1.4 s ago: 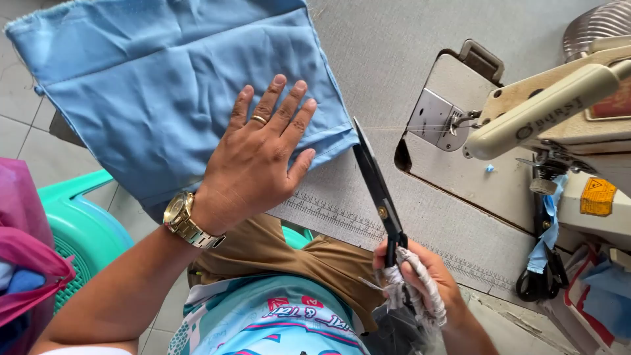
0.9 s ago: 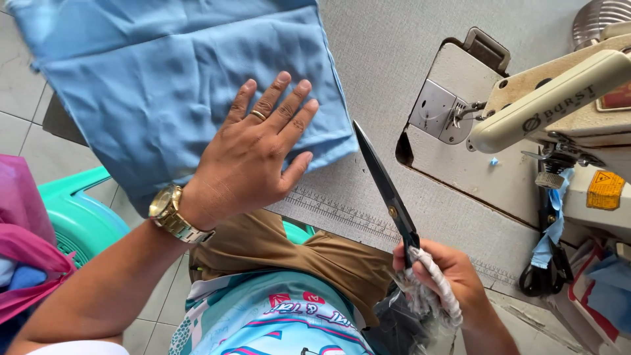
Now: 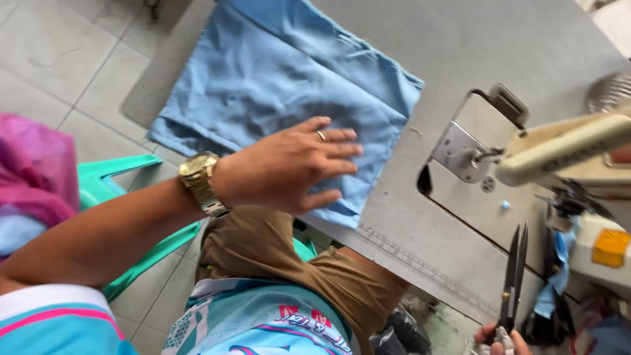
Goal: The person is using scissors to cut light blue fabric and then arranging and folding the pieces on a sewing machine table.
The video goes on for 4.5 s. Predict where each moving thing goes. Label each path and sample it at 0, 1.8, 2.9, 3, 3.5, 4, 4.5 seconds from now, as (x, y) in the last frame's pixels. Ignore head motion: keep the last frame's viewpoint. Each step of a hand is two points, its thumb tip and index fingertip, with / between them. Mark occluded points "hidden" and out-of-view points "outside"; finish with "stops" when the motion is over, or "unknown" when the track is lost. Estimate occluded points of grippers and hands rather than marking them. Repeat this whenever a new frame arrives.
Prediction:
light blue fabric pouch: (291, 108) (334, 112) (302, 96) (306, 97) (328, 103) (325, 118) (310, 119)
black scissors with cloth-wrapped handles: (507, 296) (550, 298) (537, 271) (536, 272) (510, 312) (423, 232) (347, 192)
left hand: (338, 198)/(354, 171) outside (392, 107)/(401, 47) (366, 125)/(359, 63) (330, 178)/(347, 116) (310, 197)/(340, 121) (310, 197)/(341, 126)
right hand: (438, 318)/(424, 301) (342, 183)/(393, 146) (531, 331)/(547, 319) (524, 331)/(544, 322) outside/(540, 335) (476, 265)/(473, 232) (404, 223)/(410, 183)

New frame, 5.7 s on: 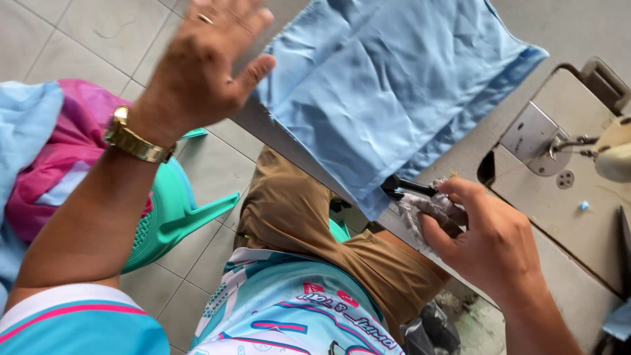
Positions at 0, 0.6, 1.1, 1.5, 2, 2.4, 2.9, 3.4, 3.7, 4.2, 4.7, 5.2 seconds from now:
light blue fabric pouch: (394, 89) (394, 89) (401, 82) (414, 83) (385, 77) (378, 75) (398, 88) (385, 93) (386, 88) (380, 87) (365, 86) (392, 88)
black scissors with cloth-wrapped handles: (388, 185) (370, 189) (387, 167) (402, 170) (407, 159) (414, 164) (497, 239) (612, 330) (537, 226) (495, 206) (450, 210) (445, 215)
left hand: (276, 61)/(270, 12) (271, 69)/(271, 27) (359, 162)/(377, 123) (371, 171)/(387, 133) (383, 184)/(379, 136) (388, 197)/(387, 140) (383, 197)/(386, 143) (375, 219)/(377, 166) (373, 220)/(375, 169) (369, 219)/(376, 172) (365, 215)/(363, 166) (372, 174)/(358, 172)
right hand: (432, 217)/(442, 188) (403, 213)/(419, 188) (417, 195)/(436, 181) (442, 204)/(470, 168) (451, 177)/(479, 153) (411, 184)/(427, 139) (455, 234)/(478, 207) outside (608, 254)/(592, 243) (561, 226)/(542, 216) (513, 230)/(501, 216) (459, 233)/(488, 209)

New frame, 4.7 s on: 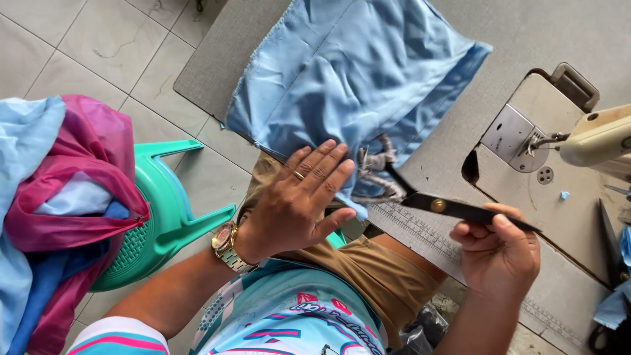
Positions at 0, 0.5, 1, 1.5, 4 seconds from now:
light blue fabric pouch: (350, 89) (373, 90) (366, 84) (362, 79) (370, 125)
black scissors with cloth-wrapped handles: (438, 205) (433, 210) (420, 201) (418, 184) (441, 178)
left hand: (356, 210)/(352, 163) (361, 171)/(348, 169) (376, 190)/(370, 130) (360, 170)/(370, 127) unknown
right hand: (497, 222)/(485, 208) (447, 226)/(472, 201) (418, 205)/(424, 188) (414, 192)/(426, 174) (444, 203)/(442, 202)

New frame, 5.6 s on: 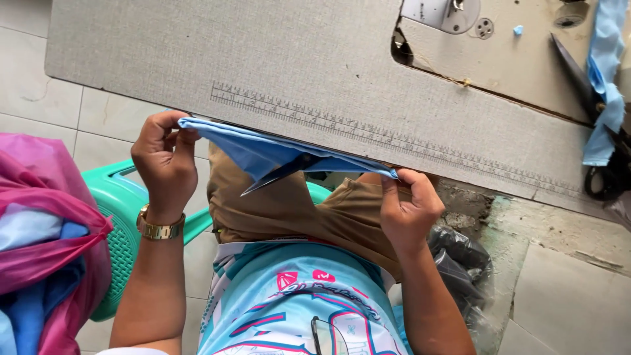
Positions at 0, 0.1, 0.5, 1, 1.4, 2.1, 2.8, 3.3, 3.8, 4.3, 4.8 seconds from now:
light blue fabric pouch: (281, 153) (278, 153) (290, 141) (265, 40) (256, 51) outside outside outside outside outside outside
black scissors with cloth-wrapped handles: (304, 161) (304, 160) (322, 169) outside outside outside outside stops
left hand: (188, 121)/(188, 122) (188, 120)/(189, 121) (171, 85)/(170, 88) outside (242, 42)/outside outside (158, 41)/outside (239, 43)/outside (254, 57)/outside (254, 59)/outside (253, 60)/outside
right hand: (386, 173)/(396, 176) (387, 172)/(397, 176) (435, 174)/(437, 172) (420, 71)/(430, 58) outside outside outside outside outside outside outside

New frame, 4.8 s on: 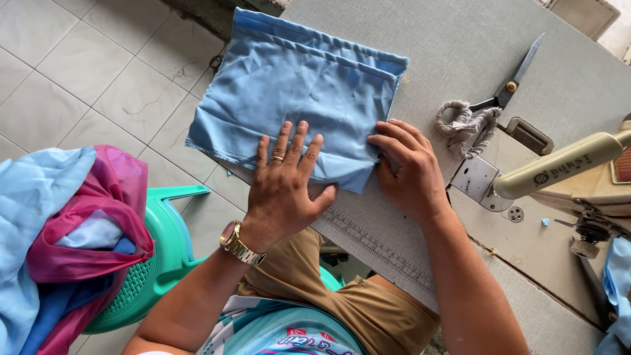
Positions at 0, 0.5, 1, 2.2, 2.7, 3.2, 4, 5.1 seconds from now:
left hand: (334, 189)/(321, 136) (334, 188)/(318, 134) (335, 188)/(322, 137) (335, 188)/(322, 138) (334, 189)/(322, 137) (334, 188)/(321, 137) (337, 200)/(322, 149) (237, 170)/(216, 144)
right hand: (385, 156)/(370, 140) (387, 157)/(370, 142) (387, 156)/(371, 141) (387, 156)/(371, 141) (387, 157)/(371, 142) (386, 156)/(370, 141) (393, 171)/(381, 154) (373, 165)/(358, 147)

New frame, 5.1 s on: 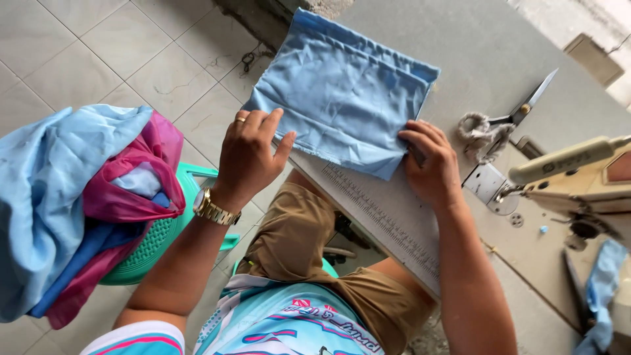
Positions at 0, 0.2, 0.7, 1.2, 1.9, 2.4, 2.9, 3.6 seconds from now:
light blue fabric pouch: (340, 99) (351, 101) (353, 139) (355, 167) (366, 180) (378, 157) (382, 140) (391, 123)
left hand: (294, 136)/(280, 111) (316, 102)/(294, 85) (355, 86)/(379, 76) (397, 154)/(422, 130) (416, 173)/(443, 152) unknown
right hand: (409, 150)/(400, 132) (392, 169)/(388, 152) (385, 174)/(390, 156) (415, 181)/(439, 148) (444, 202)/(476, 173) (438, 201)/(470, 178) (448, 199)/(461, 187) (444, 196)/(452, 184)

